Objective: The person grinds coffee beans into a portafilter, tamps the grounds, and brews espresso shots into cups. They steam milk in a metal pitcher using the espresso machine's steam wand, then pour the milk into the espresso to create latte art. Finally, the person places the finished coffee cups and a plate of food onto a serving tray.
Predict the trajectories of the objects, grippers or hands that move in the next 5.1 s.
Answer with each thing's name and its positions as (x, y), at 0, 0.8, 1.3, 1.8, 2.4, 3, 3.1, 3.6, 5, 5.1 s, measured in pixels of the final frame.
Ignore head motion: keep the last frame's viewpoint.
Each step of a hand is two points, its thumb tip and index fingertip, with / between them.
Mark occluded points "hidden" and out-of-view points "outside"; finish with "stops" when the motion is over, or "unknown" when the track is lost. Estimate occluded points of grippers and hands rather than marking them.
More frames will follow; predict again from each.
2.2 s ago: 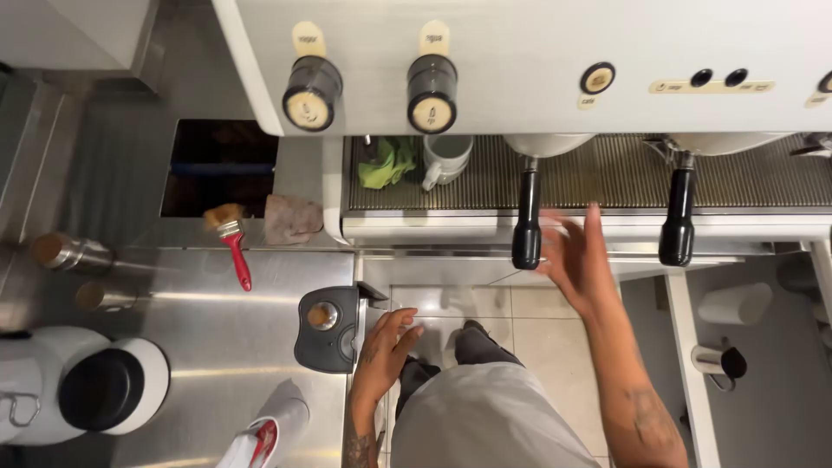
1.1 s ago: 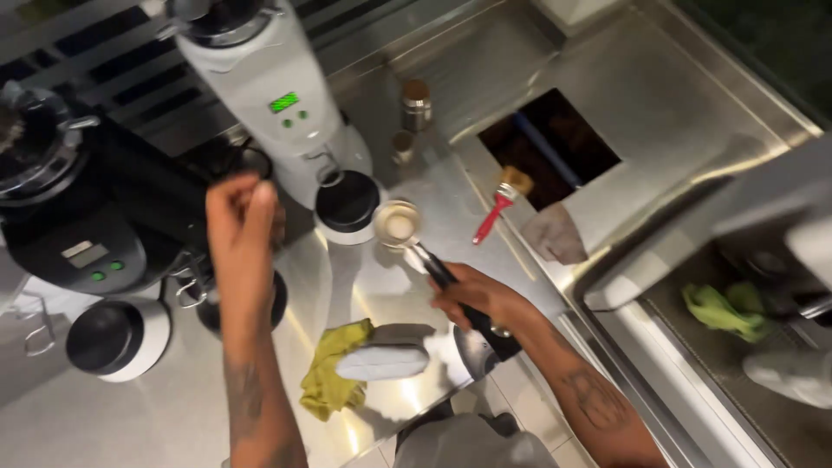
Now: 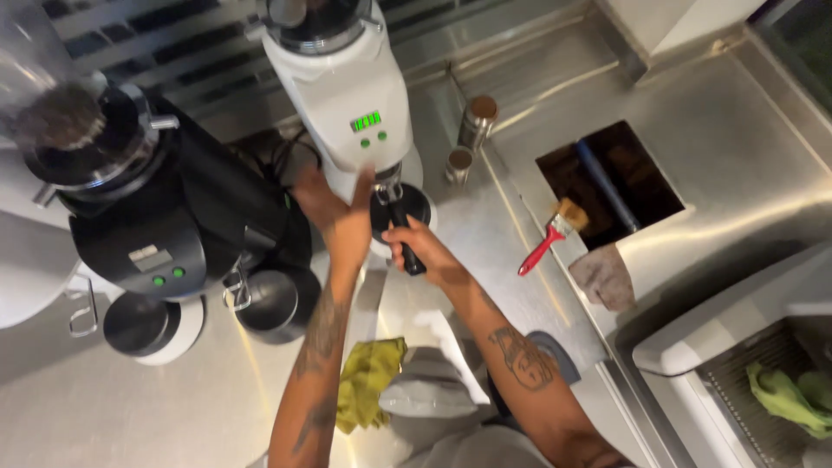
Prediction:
portafilter with black handle: (399, 218) (398, 236) (395, 242) (393, 245) (395, 248) (393, 245) (392, 244) (393, 245) (461, 433) (487, 454)
metal tamper with wooden handle: (567, 427) (567, 427) (567, 427) (567, 427) (563, 423) (555, 412) (554, 409) (554, 410) outside outside
left hand: (371, 171)/(324, 162) (399, 232)/(410, 237) (396, 241)/(406, 257) (395, 241)/(401, 262) (396, 240)/(401, 262) (395, 238)/(401, 261) (394, 238)/(400, 262) (399, 239)/(403, 262) outside outside
right hand: (385, 234)/(395, 232) (510, 415)/(501, 407) (548, 449)/(538, 439) (513, 433)/(508, 419) (542, 421)/(566, 397) (549, 409)/(561, 398) (551, 408)/(562, 398) (551, 407)/(561, 397) (532, 445)/(555, 396) (520, 466)/(544, 418)

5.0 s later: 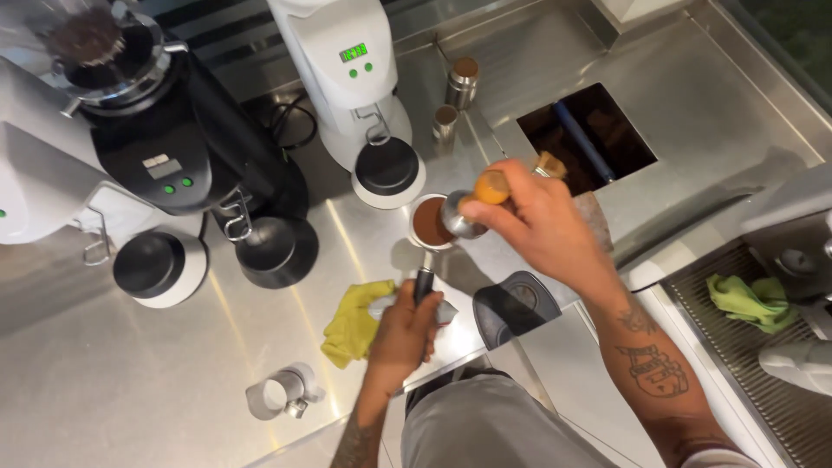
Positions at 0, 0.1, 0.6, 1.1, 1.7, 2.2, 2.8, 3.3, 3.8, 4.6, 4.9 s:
portafilter with black handle: (426, 264) (448, 279) (486, 318) (481, 312) (623, 350) outside (806, 426) (821, 425) outside outside outside
metal tamper with wooden handle: (473, 204) (470, 221) (504, 274) (543, 264) (540, 301) stops
white ceramic cup: (809, 364) (809, 364) (809, 364) (809, 364) (809, 364) (809, 364) (744, 350) (745, 340) (765, 341) (816, 366) (826, 365)
left hand: (436, 295)/(433, 304) (456, 310)/(452, 317) (496, 345)/(485, 354) (492, 336)/(489, 343) (589, 379)/(587, 354) (730, 405)/(713, 359) (738, 340)/(718, 354) (710, 322)/(706, 339) (718, 312)/(709, 328) (747, 341)/(774, 333) (731, 344)/(755, 333)
right hand: (467, 208)/(488, 184) (458, 225)/(480, 203) (492, 276)/(514, 255) (534, 265)/(552, 248) (598, 368)/(576, 348) (731, 466)/outside (758, 398)/(744, 398) (770, 397)/(757, 400) (801, 438)/(785, 441) outside outside

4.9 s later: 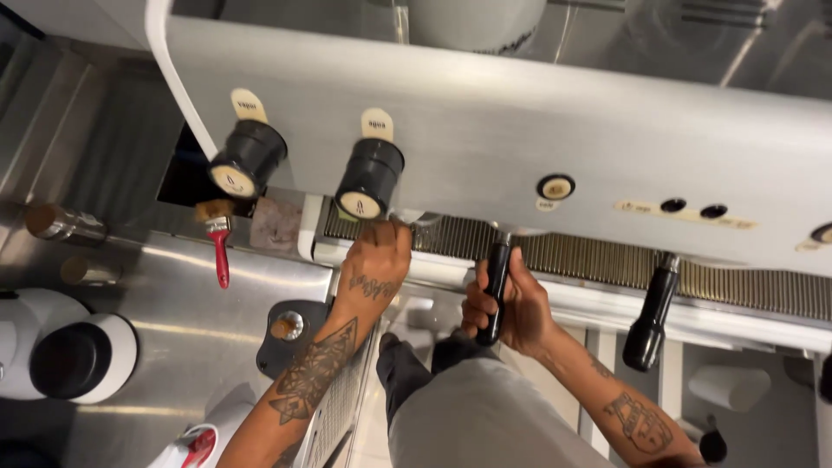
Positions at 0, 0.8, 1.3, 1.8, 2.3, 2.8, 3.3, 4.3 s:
milk bag in white plastic jug: (202, 438) (202, 438) (202, 438) (235, 378) (248, 401) outside outside outside
white ceramic cup: (413, 218) (479, 236) stops
left hand: (387, 245)/(388, 225) (452, 258)/(466, 268) (459, 288)/(446, 270) outside outside outside outside outside
right hand: (521, 246)/(486, 286) (565, 256)/(548, 192) (534, 252)/(536, 183) (276, 371)/(245, 337) (266, 404)/(260, 378) (224, 457)/(182, 450) outside outside

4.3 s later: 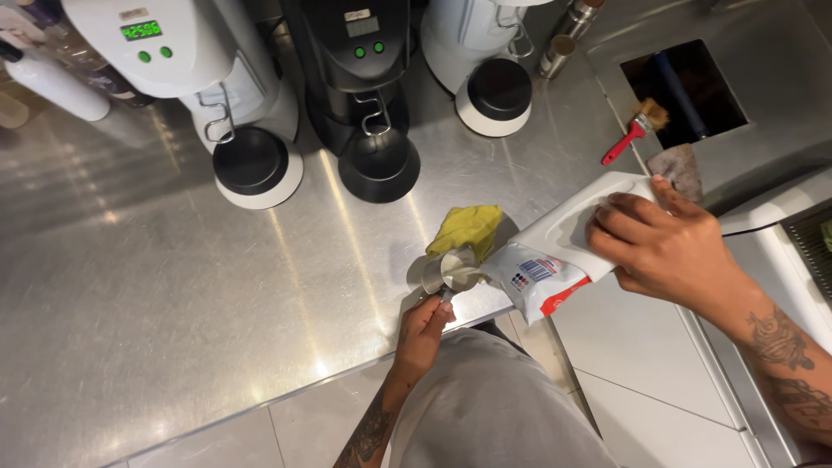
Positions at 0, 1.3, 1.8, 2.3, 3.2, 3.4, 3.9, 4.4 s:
milk bag in white plastic jug: (566, 250) (554, 249) (561, 249) (587, 234) (644, 193) stops
small metal milk pitcher: (452, 270) (468, 265) (474, 267) (463, 263) (731, 232) (723, 223) (786, 235) (796, 228)
green cloth: (827, 235) (827, 235) (827, 235) (827, 235) (828, 242) outside outside outside
left hand: (448, 303)/(451, 317) (458, 295)/(456, 309) (455, 302)/(457, 318) (423, 304)/(428, 307) (694, 247)/(670, 271) (688, 234)/(664, 255) (743, 247)/(727, 261) (749, 246)/(732, 255)
right hand: (622, 247)/(598, 230) (586, 261)/(580, 240) (574, 267)/(568, 233) (572, 263)/(595, 230) outside outside outside outside

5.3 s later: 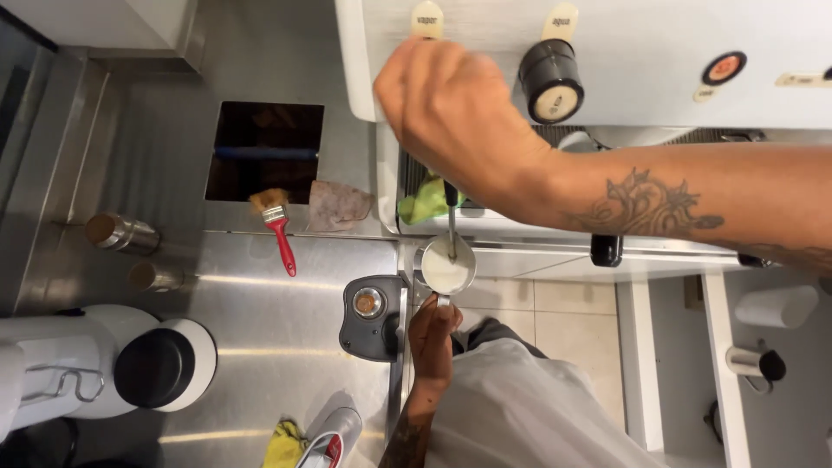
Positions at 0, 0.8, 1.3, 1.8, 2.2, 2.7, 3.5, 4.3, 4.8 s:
left hand: (446, 312)/(450, 330) (447, 304)/(455, 315) (457, 302)/(466, 303) (456, 309)/(462, 326) (460, 302)/(468, 309) (461, 301)/(462, 319) stops
right hand: (464, 100)/(454, 64) (492, 218)/(471, 217) (473, 218)/(434, 241) (474, 222)/(431, 250) (477, 221)/(438, 250) stops

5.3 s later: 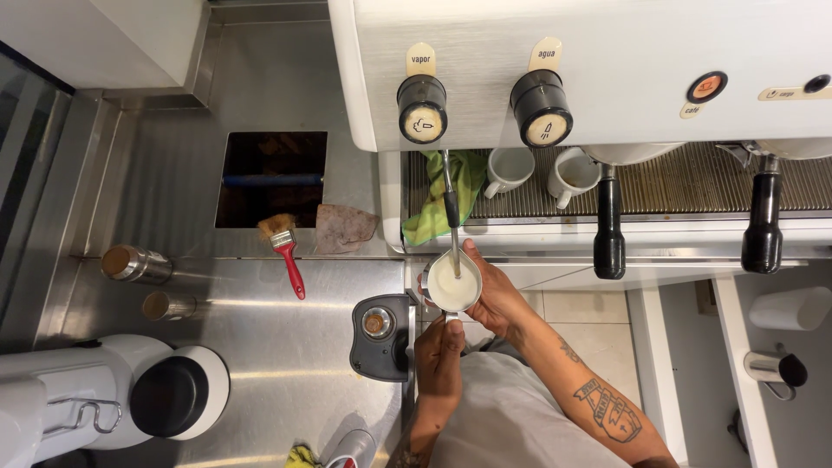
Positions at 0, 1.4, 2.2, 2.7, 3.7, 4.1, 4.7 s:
right hand: (471, 239)/(435, 270) (462, 246)/(432, 264) (463, 246)/(442, 260) (464, 246)/(442, 258) (468, 236)/(464, 224) (433, 166)/(388, 131) (471, 173)/(453, 147)

